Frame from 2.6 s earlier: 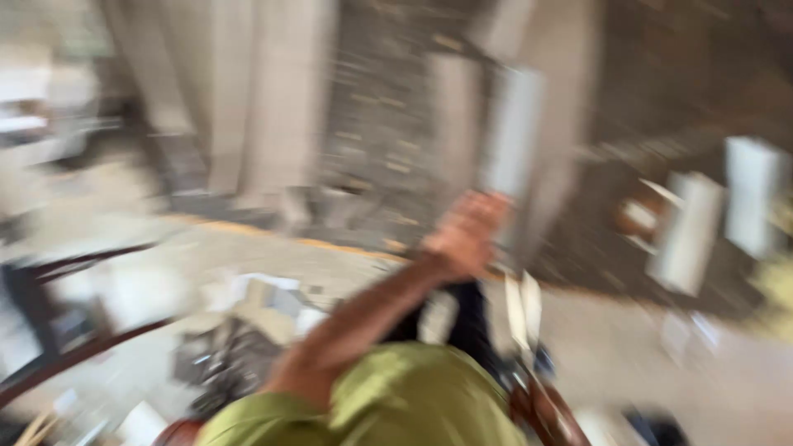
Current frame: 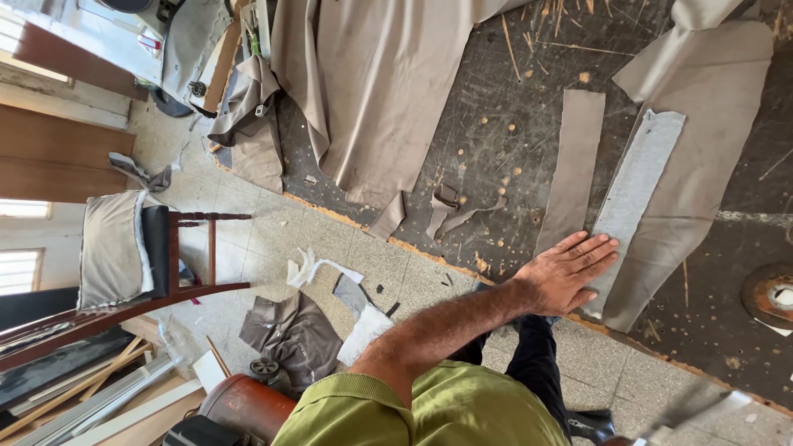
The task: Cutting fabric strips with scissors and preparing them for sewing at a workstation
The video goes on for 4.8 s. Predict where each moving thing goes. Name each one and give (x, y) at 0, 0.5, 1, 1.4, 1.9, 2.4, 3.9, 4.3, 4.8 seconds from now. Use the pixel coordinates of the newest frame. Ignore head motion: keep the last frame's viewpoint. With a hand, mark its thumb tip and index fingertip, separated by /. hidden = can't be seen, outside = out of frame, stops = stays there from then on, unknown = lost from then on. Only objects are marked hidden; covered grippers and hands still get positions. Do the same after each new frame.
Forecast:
large metal scissors: hidden outside (589, 392) (593, 360) (604, 339) (613, 325) (640, 256) (647, 258) (649, 232)
left hand: (600, 294)/(619, 254) (588, 293)/(608, 252) (601, 295)/(621, 257) (598, 295)/(618, 256) (600, 297)/(617, 253) (599, 298)/(617, 251) (590, 299)/(620, 254) (582, 349)/(620, 318) (585, 384)/(631, 331)

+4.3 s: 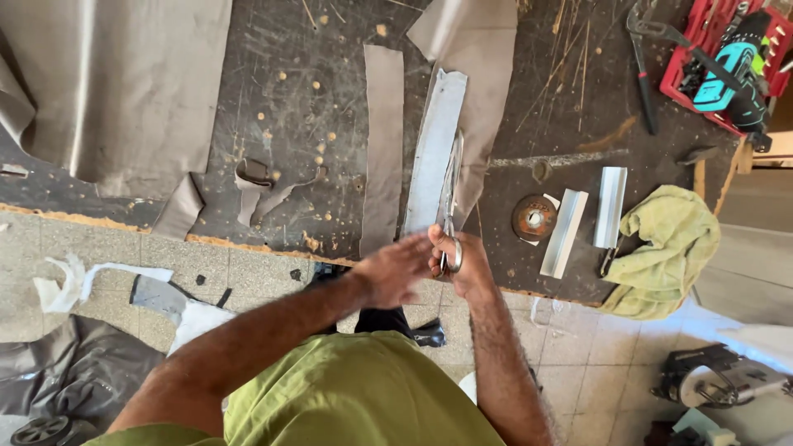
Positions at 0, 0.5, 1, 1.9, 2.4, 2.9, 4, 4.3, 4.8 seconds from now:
large metal scissors: (451, 204) (450, 181) (454, 149) (475, 112) (505, 101) (491, 78) (462, 63) (485, 77) (508, 302)
black strip with pale backing: (431, 161) (430, 160) (432, 158) (434, 154) (452, 85) (448, 102) (454, 94) (448, 92) (431, 164)
left hand: (414, 295)/(438, 259) (421, 322)/(447, 267) (422, 320)/(446, 266) (431, 208)/(429, 212) (452, 100)/(455, 66) (456, 101)/(450, 77) (464, 93)/(461, 65) (459, 93)/(451, 75) (408, 287)/(411, 290)
right hand: (431, 221)/(435, 250) (419, 205)/(432, 231) (425, 173)/(434, 198) (450, 142)/(454, 156) (508, 145)/(515, 157) (518, 130)/(536, 97) (493, 104)/(506, 77) (508, 134)/(531, 112) (543, 326)/(549, 333)

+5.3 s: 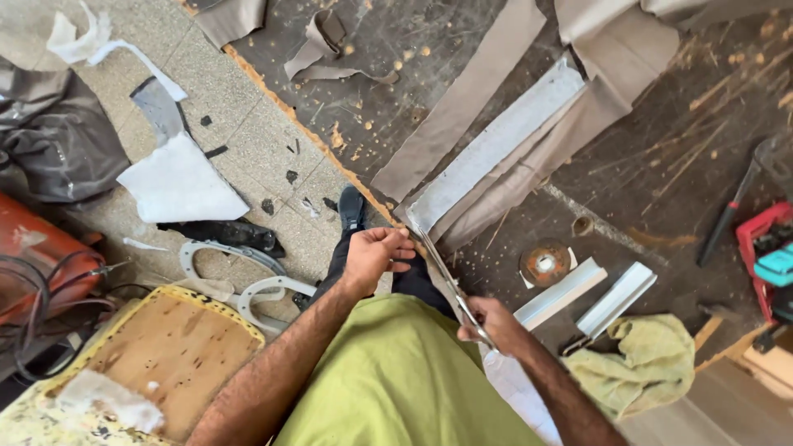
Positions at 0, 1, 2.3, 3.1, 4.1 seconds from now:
large metal scissors: (449, 279) (437, 254) (491, 313) (644, 203) (644, 203)
black strip with pale backing: (493, 146) (499, 141) (497, 144) (501, 142) outside
left hand: (408, 231)/(410, 235) (417, 232)/(418, 232) (350, 260)/(353, 265) (476, 155)/(468, 145) (437, 78)/(440, 61)
right hand: (457, 332)/(469, 322) (438, 302)/(462, 299) (462, 321)/(486, 312) (570, 239)/(582, 237) (459, 170)/(503, 176)

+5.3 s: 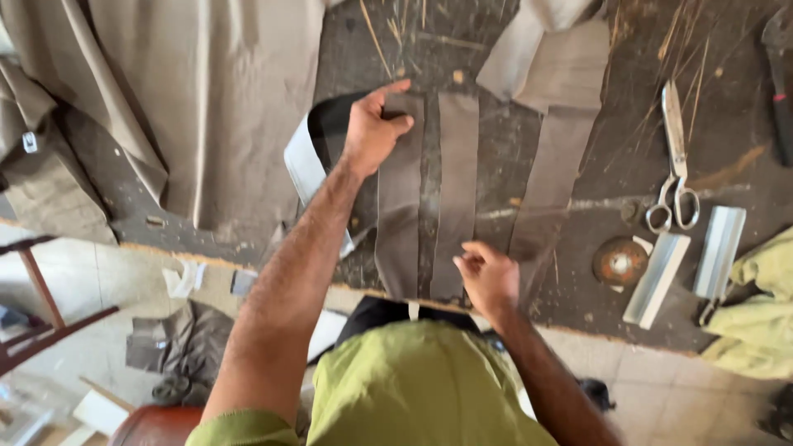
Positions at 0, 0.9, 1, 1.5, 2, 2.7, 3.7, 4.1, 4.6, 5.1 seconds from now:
large metal scissors: (675, 164) (675, 164) (675, 164) (675, 164) (675, 164) (675, 164) (674, 162) (673, 163) (472, 284) (456, 332)
black strip with pale backing: (304, 155) (286, 137) (277, 131) (265, 141) stops
taupe fabric strip: (456, 192) (460, 193) (461, 195) (460, 180) (471, 182) (467, 198) stops
taupe fabric strip: (399, 198) (400, 191) (400, 191) (401, 183) (415, 185) (411, 192) (410, 193) (408, 197) (404, 198) (395, 203)
small curled taupe fabric scrap: hidden (353, 211) (345, 199) (319, 192) stops
left hand: (410, 119)/(411, 89) (342, 206)/(328, 171) (329, 188)/(315, 153) (428, 215)/(416, 175) (447, 236)/(437, 181) (392, 258)/(368, 236) (372, 286)/(375, 289) (390, 307)/(392, 305) (395, 298)/(397, 309) (391, 298)/(394, 307)
right hand: (455, 260)/(462, 248) (429, 292)/(441, 248) (427, 293)/(443, 248) (440, 237)/(451, 187) (445, 241)/(464, 188) (425, 290)/(412, 270) (664, 224)/(679, 203) (655, 218)/(671, 205) (493, 345)/(501, 334) (488, 377)/(496, 362)

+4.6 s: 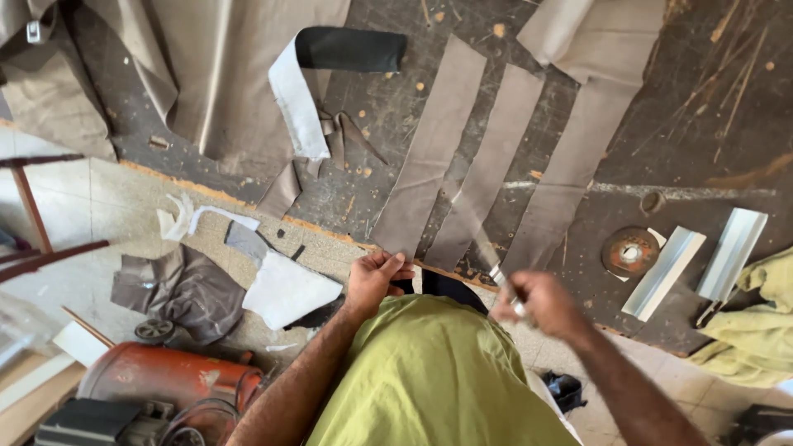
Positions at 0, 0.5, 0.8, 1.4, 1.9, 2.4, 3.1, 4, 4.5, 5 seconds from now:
large metal scissors: (486, 248) (458, 297) (448, 286) (437, 279) (439, 281) (475, 304) (598, 245) (639, 205) stops
black strip with pale backing: (289, 68) (289, 68) (289, 68) (289, 68) (289, 68) (289, 68) (344, 124) (370, 154) (409, 188) (474, 202)
taupe fabric strip: (431, 146) (425, 148) (423, 148) (424, 149) (424, 149) (449, 143) stops
left hand: (402, 254)/(402, 266) (398, 255)/(400, 263) (400, 257)/(403, 263) (403, 258)/(404, 266) (402, 258)/(403, 265) (386, 250)/(391, 260) (330, 162)/(343, 153) (369, 201)/(366, 199) (378, 233)/(370, 241) (430, 277)/(420, 281)
right hand: (497, 312)/(506, 303) (484, 345)/(493, 332) (471, 328)/(484, 310) (457, 324)/(478, 300) (455, 325)/(479, 300) (496, 338)/(515, 322) (563, 287)/(580, 298) (388, 86)/(391, 71) (453, 123)/(463, 111) (538, 118)/(551, 108)

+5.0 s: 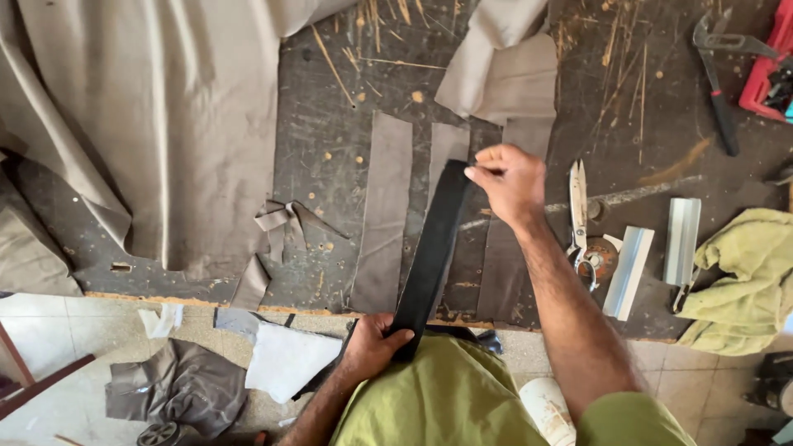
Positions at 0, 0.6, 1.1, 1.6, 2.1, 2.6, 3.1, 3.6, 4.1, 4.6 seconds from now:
black strip with pale backing: (432, 254) (440, 230) (436, 222) (435, 224) (435, 224) (374, 246) (399, 230) (425, 227) (382, 225) (376, 217)
left hand: (411, 334)/(401, 340) (428, 323)/(427, 329) (422, 315)/(422, 323) (419, 334)/(419, 324) (423, 320)/(422, 329) (287, 202)/(285, 218) (405, 136)/(402, 144) (440, 133)/(437, 136) (387, 133)/(381, 131) (279, 198)/(271, 208)
right hand: (467, 170)/(475, 160) (466, 139)/(477, 132) (459, 137)/(471, 126) (454, 139)/(469, 129) (456, 139)/(469, 131) (487, 298)/(472, 265) (383, 342)/(398, 348) (409, 326)/(417, 343) (370, 336)/(394, 348) (457, 238)/(463, 260)

